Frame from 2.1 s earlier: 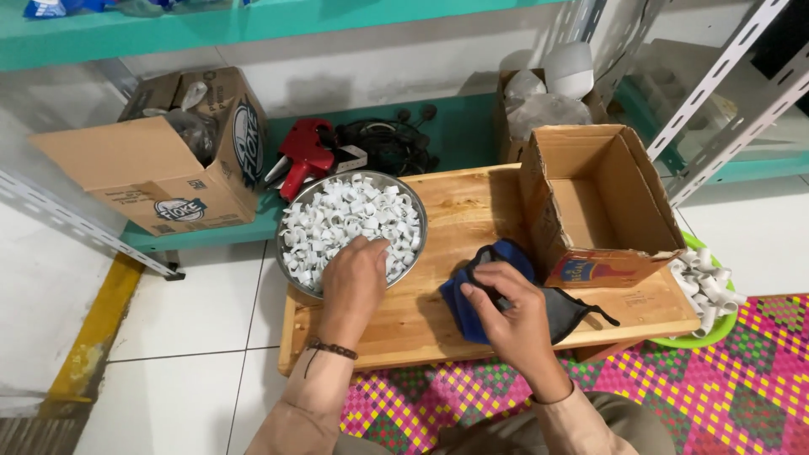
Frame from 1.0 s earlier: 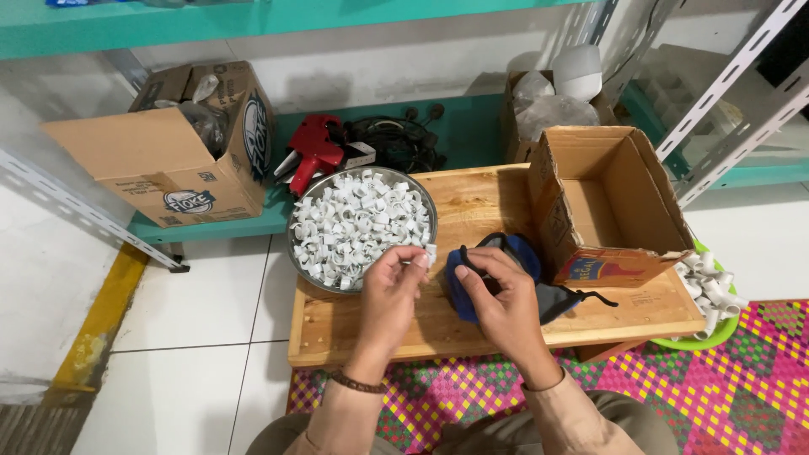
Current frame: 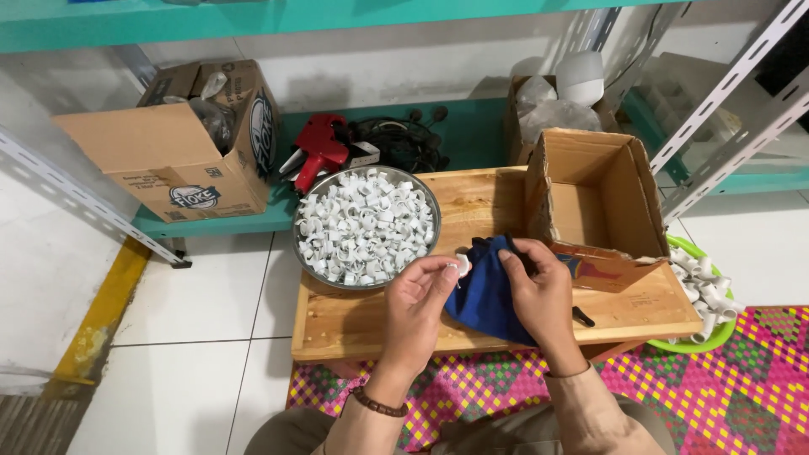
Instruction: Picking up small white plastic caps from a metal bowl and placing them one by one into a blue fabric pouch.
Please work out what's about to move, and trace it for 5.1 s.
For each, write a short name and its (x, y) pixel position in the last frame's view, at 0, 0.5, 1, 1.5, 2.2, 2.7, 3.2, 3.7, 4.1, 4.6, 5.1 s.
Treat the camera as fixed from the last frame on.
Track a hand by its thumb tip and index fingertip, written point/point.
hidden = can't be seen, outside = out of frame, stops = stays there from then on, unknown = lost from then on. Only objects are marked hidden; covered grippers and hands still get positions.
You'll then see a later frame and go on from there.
blue cloth pouch with black trim: (488, 291) (487, 293) (480, 290) (462, 302) (462, 303) (470, 301) (466, 305) stops
small white plastic clip: (461, 264) (479, 268) (468, 267) (449, 263) (450, 267) (459, 269) (456, 284) stops
left hand: (453, 273)/(460, 265) (476, 275)/(481, 271) (463, 274)/(468, 269) (443, 275)/(447, 262) (452, 281)/(453, 258) (453, 284)/(454, 261) (456, 299)/(455, 277) (463, 296)/(462, 277) (465, 295)/(462, 276) (464, 295)/(460, 276) (463, 302)/(460, 284)
right hand: (504, 257)/(506, 249) (495, 266)/(493, 261) (489, 268)/(480, 264) (475, 287)/(478, 268) (479, 289)/(476, 271) (483, 282)/(484, 267) (475, 295)/(474, 275) (477, 295)/(473, 276) (479, 297)/(477, 277) (473, 301)/(477, 284) (469, 299)/(475, 286)

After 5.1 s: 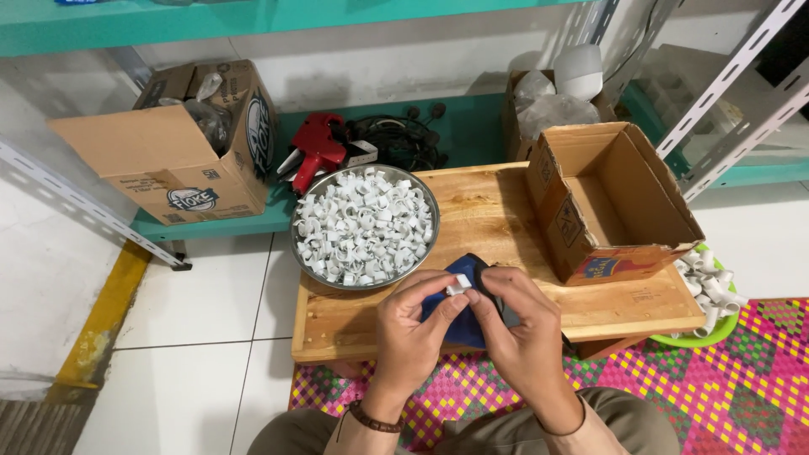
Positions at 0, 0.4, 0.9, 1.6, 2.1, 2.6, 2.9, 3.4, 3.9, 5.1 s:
left hand: (463, 302)/(460, 283) (471, 304)/(461, 285) (459, 298)/(456, 282) (459, 290)/(457, 272) (458, 286)/(454, 267) (460, 290)/(464, 274) (456, 292)/(457, 278) (454, 290)/(455, 275) (457, 291)/(455, 273) (452, 286)/(451, 270)
right hand: (469, 299)/(475, 285) (477, 304)/(479, 284) (467, 305)/(475, 288) (481, 308)/(479, 296) (497, 313)/(499, 303) (482, 314)/(483, 290) (467, 311)/(486, 297) (478, 314)/(481, 301) (476, 319)/(481, 298) (464, 316)/(469, 290)

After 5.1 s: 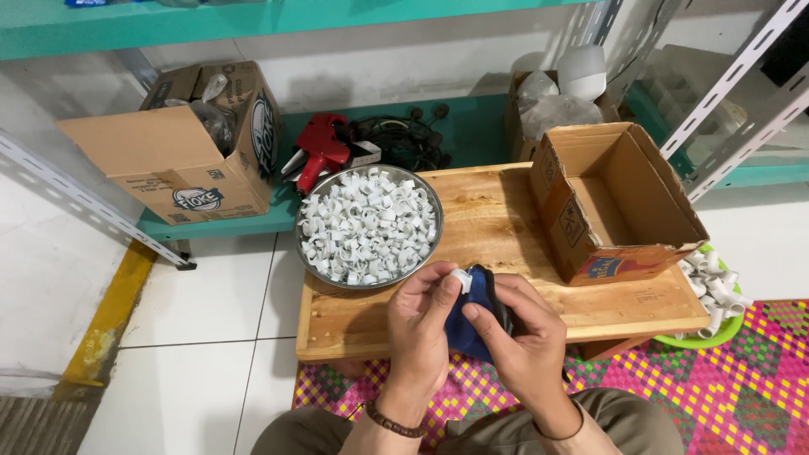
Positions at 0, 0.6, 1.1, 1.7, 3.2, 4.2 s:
left hand: (455, 285)/(454, 269) (463, 288)/(466, 276) (464, 285)/(465, 276) (460, 285)/(463, 280) (467, 290)/(469, 282) (469, 292)/(471, 281)
right hand: (467, 315)/(473, 289) (483, 298)/(481, 281) (483, 296)/(485, 280) (482, 303)/(476, 280) (483, 308)/(480, 297) (482, 317)/(481, 300)

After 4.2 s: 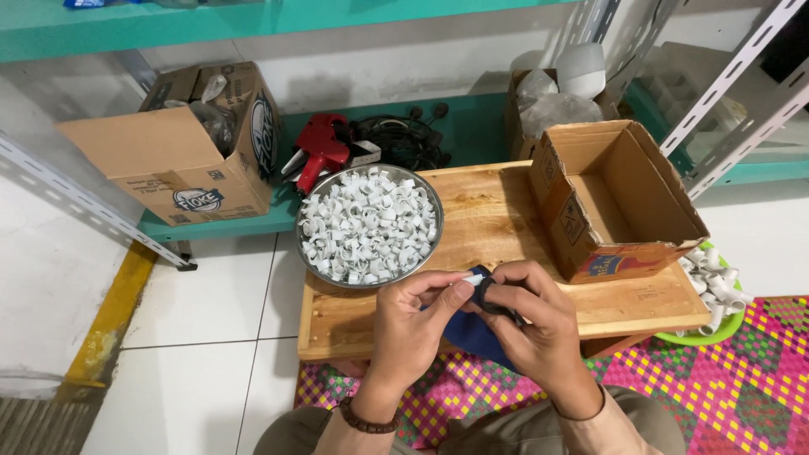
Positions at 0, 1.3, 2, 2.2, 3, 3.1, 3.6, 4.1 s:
blue cloth pouch with black trim: (474, 322) (478, 322) (480, 320) (480, 322) (512, 312) (539, 305) (568, 296) (566, 293)
small white plastic clip: (473, 281) (470, 283) (473, 287) (477, 285) (506, 248) (540, 240) (631, 204) hidden
left hand: (469, 290)/(472, 280) (461, 297)/(464, 282) (474, 306)/(470, 290) (482, 302)/(474, 286) (505, 269)/(499, 261) (538, 261)/(531, 251) (621, 216)/(614, 211) (580, 228)/(577, 227)
right hand: (483, 316)/(482, 298) (478, 298)/(475, 280) (484, 296)/(488, 280) (483, 295)/(476, 284) (524, 284)/(531, 278) (563, 274)/(567, 268) (632, 232)/(636, 226) (608, 241)/(616, 231)

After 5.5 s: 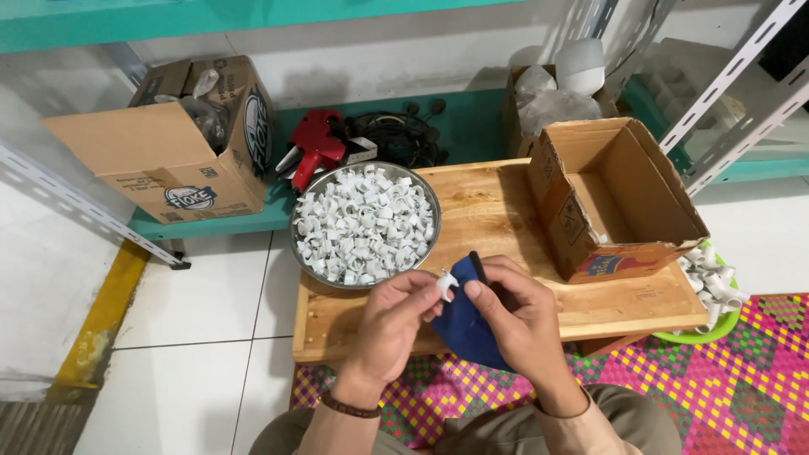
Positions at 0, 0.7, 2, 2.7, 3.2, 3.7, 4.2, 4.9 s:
blue cloth pouch with black trim: (470, 316) (471, 323) (481, 332) (481, 334) (479, 338) stops
small white plastic clip: (446, 286) (465, 279) (466, 304) (469, 302) (468, 307) (468, 302) (465, 307) (466, 312)
left hand: (435, 294)/(443, 286) (459, 294)/(462, 278) (466, 314)/(468, 294) (467, 310)/(472, 295) (455, 302)/(472, 293) (475, 314)/(479, 294) (475, 322)/(469, 300) (474, 327)/(468, 307)
right hand: (468, 290)/(462, 283) (475, 300)/(478, 285) (484, 322)/(485, 313) (486, 322)/(487, 312) (486, 322)/(485, 310) (484, 319)/(487, 302) (484, 322)/(482, 308) (486, 326)/(485, 316)

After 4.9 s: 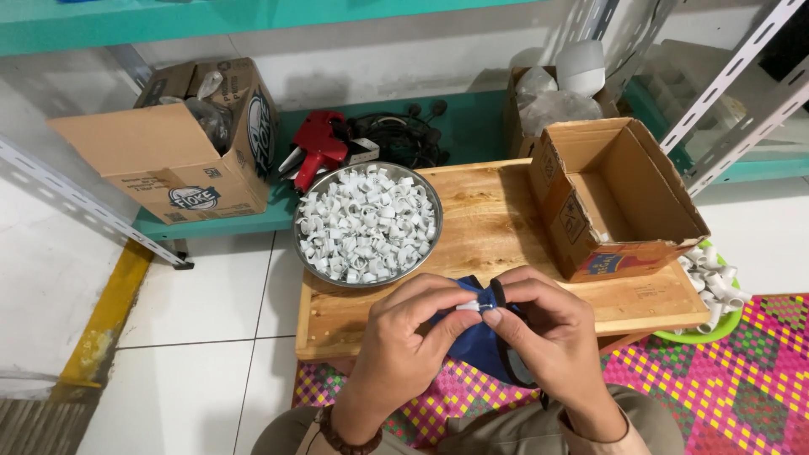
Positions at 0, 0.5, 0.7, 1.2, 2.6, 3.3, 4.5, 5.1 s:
blue cloth pouch with black trim: (484, 336) (481, 335) (480, 336) (482, 335) (481, 345) (472, 348) stops
small white plastic clip: (469, 306) (466, 296) (467, 290) (472, 292) (478, 296) (473, 290) stops
left hand: (477, 320)/(471, 301) (468, 304)/(468, 291) (465, 301)/(467, 289) (471, 304)/(470, 285) (471, 313)/(469, 292) (464, 308)/(465, 290) stops
right hand: (489, 320)/(488, 311) (484, 319)/(482, 302) (481, 317)/(481, 298) (488, 311)/(486, 295) (493, 312)/(487, 300) (473, 333)/(475, 301) (479, 325)/(471, 307) (476, 323)/(473, 293)

